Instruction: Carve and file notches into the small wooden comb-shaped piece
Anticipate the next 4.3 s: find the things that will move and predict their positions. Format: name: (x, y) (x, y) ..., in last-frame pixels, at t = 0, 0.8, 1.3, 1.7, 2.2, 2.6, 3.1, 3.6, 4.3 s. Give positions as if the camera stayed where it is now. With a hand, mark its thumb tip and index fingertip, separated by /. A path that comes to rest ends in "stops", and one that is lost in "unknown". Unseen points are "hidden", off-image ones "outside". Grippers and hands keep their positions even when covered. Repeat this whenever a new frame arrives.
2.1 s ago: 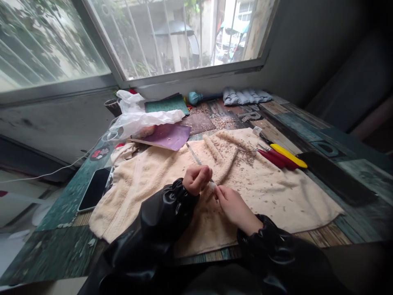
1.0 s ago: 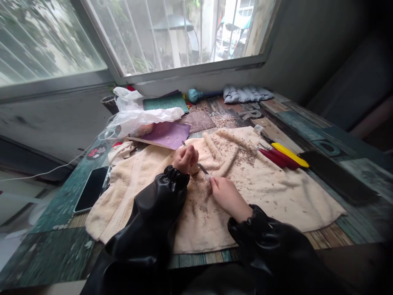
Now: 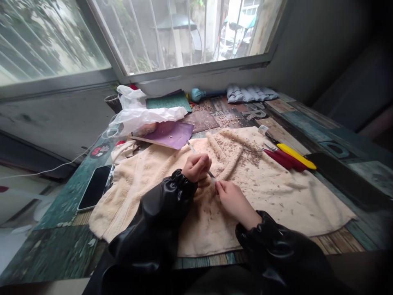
notched wooden comb-shaped piece: (203, 180) (203, 181) (198, 170) (198, 170) (200, 171) (200, 171) (199, 171) stops
left hand: (206, 157)/(200, 171) (203, 158)/(198, 171) (196, 149)/(202, 157) (198, 147)/(206, 157) (198, 147)/(206, 157) (199, 148)/(207, 158) (201, 149)/(207, 153) (205, 160)/(201, 164) (193, 151)/(191, 165)
right hand: (215, 182)/(215, 194) (214, 183)/(213, 195) (210, 179)/(208, 189) (210, 178)/(209, 188) (210, 178)/(210, 188) (210, 178)/(210, 188) (210, 178)/(211, 188) (210, 178)/(209, 188) (212, 179)/(213, 191)

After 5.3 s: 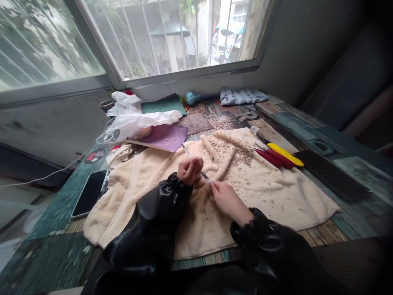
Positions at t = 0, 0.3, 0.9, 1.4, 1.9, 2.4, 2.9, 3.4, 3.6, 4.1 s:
left hand: (195, 159)/(193, 173) (197, 161)/(194, 174) (194, 161)/(192, 175) (191, 157)/(190, 171) (191, 157)/(189, 171) (192, 158)/(191, 171) (196, 159)/(194, 174) (188, 155)/(186, 169) (190, 156)/(186, 170) (198, 163)/(194, 176)
right hand: (210, 183)/(211, 195) (209, 181)/(209, 193) (213, 187)/(216, 200) (214, 188)/(219, 201) (214, 188)/(219, 201) (214, 189)/(216, 201) (214, 187)/(214, 197) (214, 184)/(215, 197) (214, 185)/(216, 199) (215, 186)/(220, 200)

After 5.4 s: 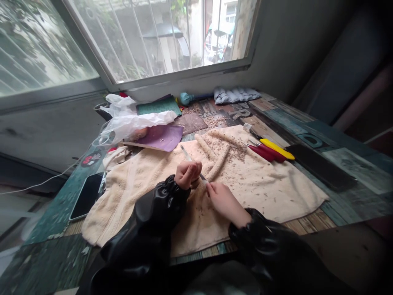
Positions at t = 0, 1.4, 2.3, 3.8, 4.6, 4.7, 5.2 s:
thin metal hacksaw blade: (201, 176) (199, 175) (194, 173) (197, 175) (194, 174) (193, 173) (192, 170)
notched wooden comb-shaped piece: (194, 183) (192, 182) (187, 180) (192, 183) (186, 180) stops
left hand: (190, 165)/(188, 178) (191, 165)/(189, 177) (180, 159)/(181, 172) (187, 164)/(187, 178) (184, 162)/(184, 176) (180, 160)/(181, 173) (177, 161)/(181, 174)
right hand: (208, 187)/(211, 199) (207, 185)/(210, 198) (205, 186)/(209, 199) (203, 183)/(201, 194) (203, 186)/(203, 199) (202, 185)/(203, 198) (203, 184)/(201, 193)

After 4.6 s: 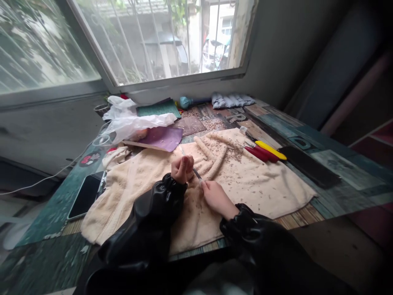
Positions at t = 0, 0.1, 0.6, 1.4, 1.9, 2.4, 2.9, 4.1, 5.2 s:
thin metal hacksaw blade: (195, 172) (195, 171) (194, 168) (193, 132) (207, 114) (201, 114) (180, 142) (164, 163) (190, 167)
notched wooden comb-shaped piece: (189, 176) (189, 175) (188, 174) (185, 166) (189, 158) (188, 172) (181, 166) (179, 165) (183, 168)
left hand: (187, 159)/(187, 172) (184, 156)/(184, 170) (182, 157)/(184, 171) (147, 143)/(159, 160) (174, 152)/(180, 143) (191, 183)/(192, 163) (187, 177)/(180, 164) (189, 176)/(179, 167) (189, 169)/(190, 157)
right hand: (204, 183)/(204, 196) (203, 183)/(204, 195) (204, 182)/(201, 190) (199, 162)/(198, 165) (203, 154)/(205, 155) (199, 165)/(197, 162) (205, 165)/(203, 171) (203, 171)/(207, 177) (200, 174)/(205, 183)

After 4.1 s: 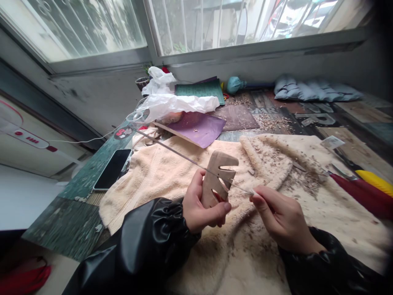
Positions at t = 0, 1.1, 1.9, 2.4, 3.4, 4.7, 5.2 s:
thin metal hacksaw blade: (195, 163) (229, 179) (257, 204) (252, 199) (249, 199) (248, 207) (242, 195)
notched wooden comb-shaped piece: (218, 179) (223, 185) (265, 219) (252, 215) (252, 218) (250, 224) (241, 209)
left hand: (233, 206)/(216, 180) (233, 189)/(239, 171) (275, 186)/(271, 202) (263, 186)/(249, 202) (260, 184)/(246, 198) (259, 192)/(242, 205) (251, 180)/(234, 193)
right hand: (255, 198)/(257, 208) (243, 196)/(247, 210) (279, 222)/(280, 239) (270, 219)/(274, 241) (253, 208)/(256, 227) (254, 213)/(256, 232) (258, 217)/(267, 243)

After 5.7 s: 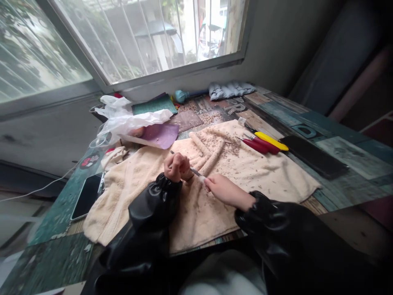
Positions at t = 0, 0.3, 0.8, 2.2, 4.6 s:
thin metal hacksaw blade: (193, 170) (195, 173) (192, 170) (185, 167) (191, 168)
left hand: (185, 158)/(184, 170) (187, 160)/(185, 172) (181, 155)/(180, 167) (169, 159)/(172, 171) unknown
right hand: (203, 179)/(208, 191) (202, 179)/(205, 191) (203, 181)/(208, 192) (199, 182)/(199, 190) (207, 184)/(205, 195)

